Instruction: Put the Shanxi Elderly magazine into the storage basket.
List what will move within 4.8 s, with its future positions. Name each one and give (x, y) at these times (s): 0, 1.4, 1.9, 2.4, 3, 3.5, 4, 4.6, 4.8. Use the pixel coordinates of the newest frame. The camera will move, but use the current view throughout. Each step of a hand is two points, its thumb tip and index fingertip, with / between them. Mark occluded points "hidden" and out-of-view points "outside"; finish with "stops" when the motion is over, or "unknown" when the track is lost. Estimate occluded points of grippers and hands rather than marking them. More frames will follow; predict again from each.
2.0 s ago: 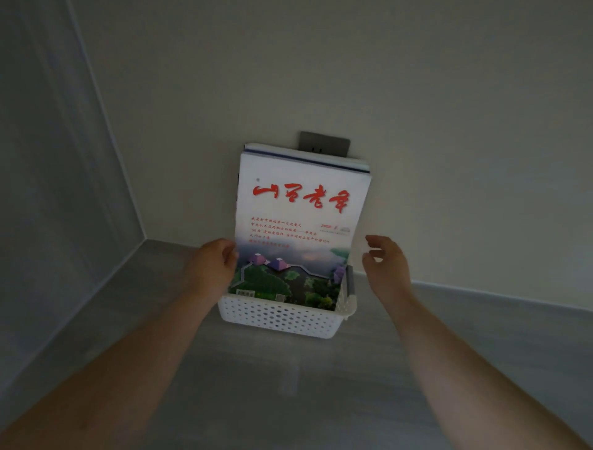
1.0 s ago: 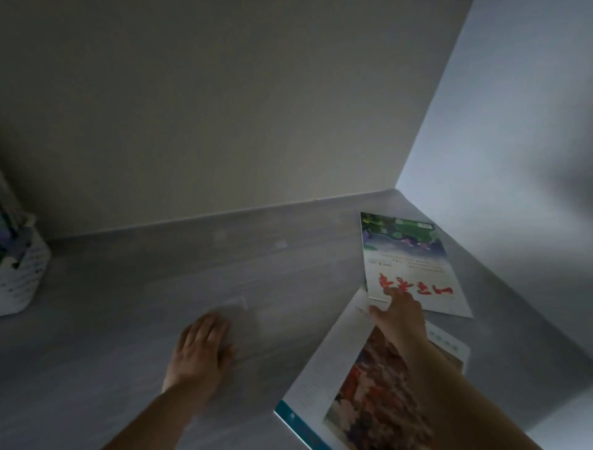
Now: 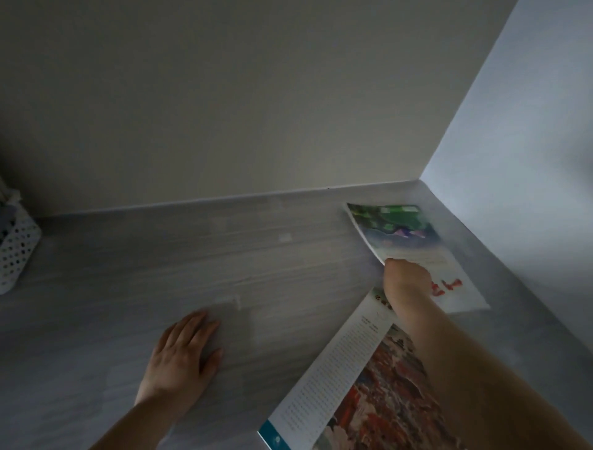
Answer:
green-cover Shanxi Elderly magazine: (412, 254) (239, 374) (16, 305) outside outside outside outside outside outside
left hand: (229, 335)/(216, 340) (191, 323)/(199, 317) outside outside outside outside outside (22, 402)/outside (132, 431)/(125, 449)
right hand: (389, 276)/(391, 275) (338, 313)/(347, 281) (100, 291)/(77, 289) outside outside outside outside (227, 342)/(232, 332) (353, 403)/(367, 381)

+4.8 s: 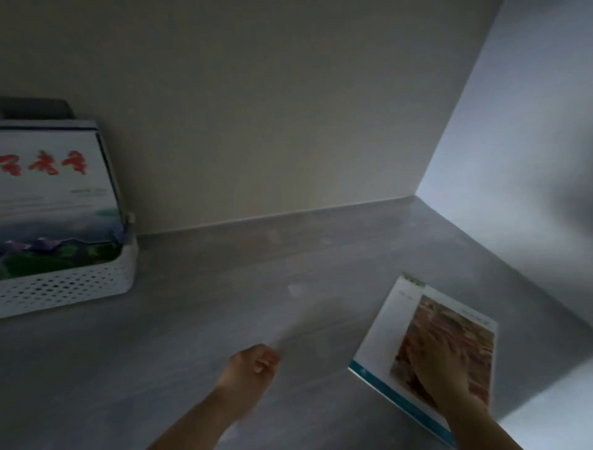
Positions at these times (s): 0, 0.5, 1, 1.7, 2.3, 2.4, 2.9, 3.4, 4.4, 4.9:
pink-cover Shanxi Elderly magazine: (434, 353) (445, 355) (433, 356) (429, 358) (396, 363) (363, 361) (108, 381) (78, 315) (81, 277) (21, 200)
left hand: (269, 365)/(279, 366) (374, 346)/(356, 333) (383, 346)/(364, 336) (370, 337)/(345, 330) (351, 352)/(339, 332) (326, 343)/(327, 328) (136, 328)/(149, 298) (5, 324)/(14, 314) (59, 305)/(64, 306) outside
right hand: (412, 337)/(416, 326) (445, 356)/(458, 338) (434, 354)/(445, 333) (433, 359)/(442, 338) (406, 350)/(414, 332) (381, 334)/(384, 315) (131, 272)/(145, 290) (124, 252)/(120, 239) (157, 218)/(137, 209) (138, 162)/(113, 153)

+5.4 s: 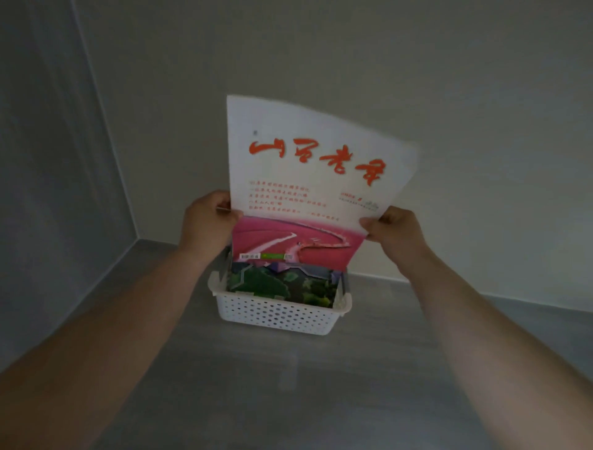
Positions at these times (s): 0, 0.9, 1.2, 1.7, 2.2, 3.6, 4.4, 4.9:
pink-cover Shanxi Elderly magazine: (306, 199) (299, 222) (292, 239) (294, 238) (294, 239) (163, 325) outside outside
white perforated storage basket: (278, 309) (278, 309) (278, 309) (278, 309) (279, 313) (207, 438) outside outside
left hand: (239, 206)/(241, 198) (240, 226)/(243, 219) (232, 246)/(234, 241) (249, 259)/(249, 229) (241, 276)/(243, 266) (72, 445)/outside outside outside
right hand: (361, 221)/(358, 210) (347, 241)/(341, 232) (337, 255)/(331, 249) (332, 260)/(342, 238) (318, 278)/(318, 270) (234, 345)/(228, 301) (44, 433)/(37, 379) (12, 427)/(3, 376)

